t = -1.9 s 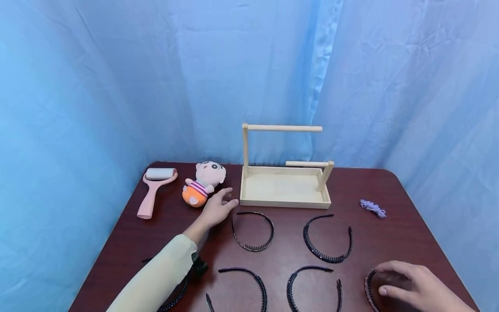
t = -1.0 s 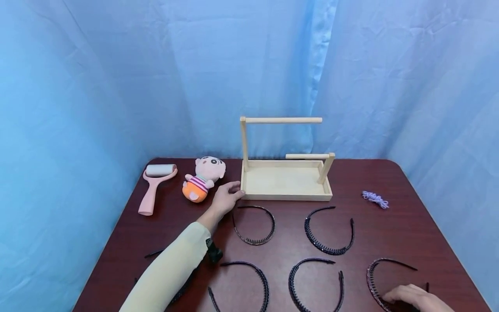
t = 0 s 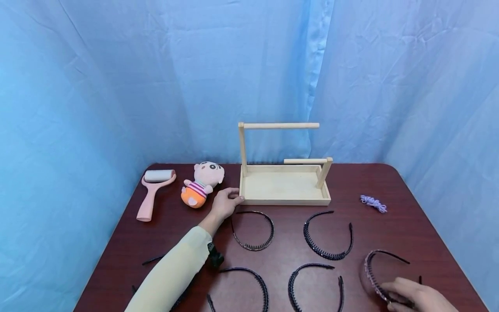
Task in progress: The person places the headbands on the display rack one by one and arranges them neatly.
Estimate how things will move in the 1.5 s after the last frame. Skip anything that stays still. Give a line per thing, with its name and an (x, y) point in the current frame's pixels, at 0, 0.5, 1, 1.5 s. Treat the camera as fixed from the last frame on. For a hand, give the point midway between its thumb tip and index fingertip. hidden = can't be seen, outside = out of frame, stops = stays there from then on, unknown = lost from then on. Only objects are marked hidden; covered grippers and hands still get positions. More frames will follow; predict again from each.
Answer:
pink patterned toothed headband: (373, 283) (375, 226) (369, 159) hidden
right hand: (382, 295) (386, 241) (374, 176) unknown

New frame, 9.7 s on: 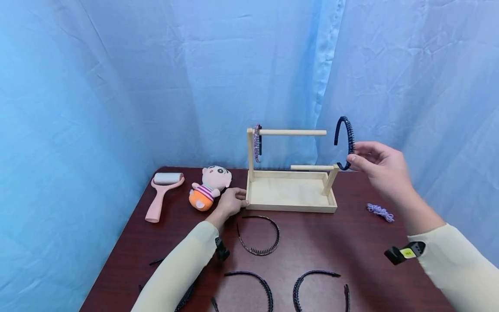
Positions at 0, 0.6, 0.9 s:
black toothed headband: (349, 137) (325, 136) hidden
right hand: (351, 153) (328, 146) unknown

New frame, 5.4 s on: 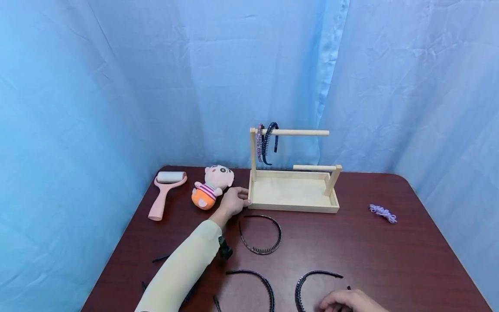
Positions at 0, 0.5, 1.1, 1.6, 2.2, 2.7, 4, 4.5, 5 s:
black toothed headband: (299, 301) (300, 302) (300, 301) (309, 287) (331, 239) (342, 207) (361, 132) (332, 137) (305, 134)
right hand: (328, 311) outside outside (322, 297) (338, 245) (350, 217) (360, 142) (333, 144) (306, 139)

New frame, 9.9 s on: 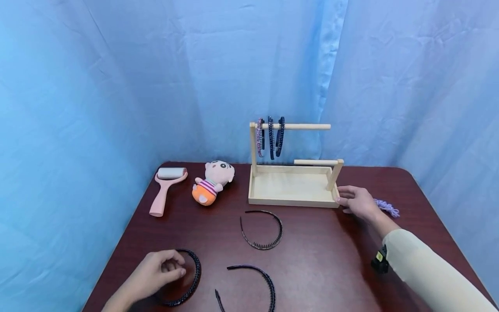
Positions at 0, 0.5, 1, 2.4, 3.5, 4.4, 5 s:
black toothed headband: (194, 287) (194, 287) (194, 286) (190, 263) (192, 230) (275, 183) (295, 169)
left hand: (191, 264) (183, 293) (183, 300) (186, 277) (197, 247) (279, 203) (301, 184)

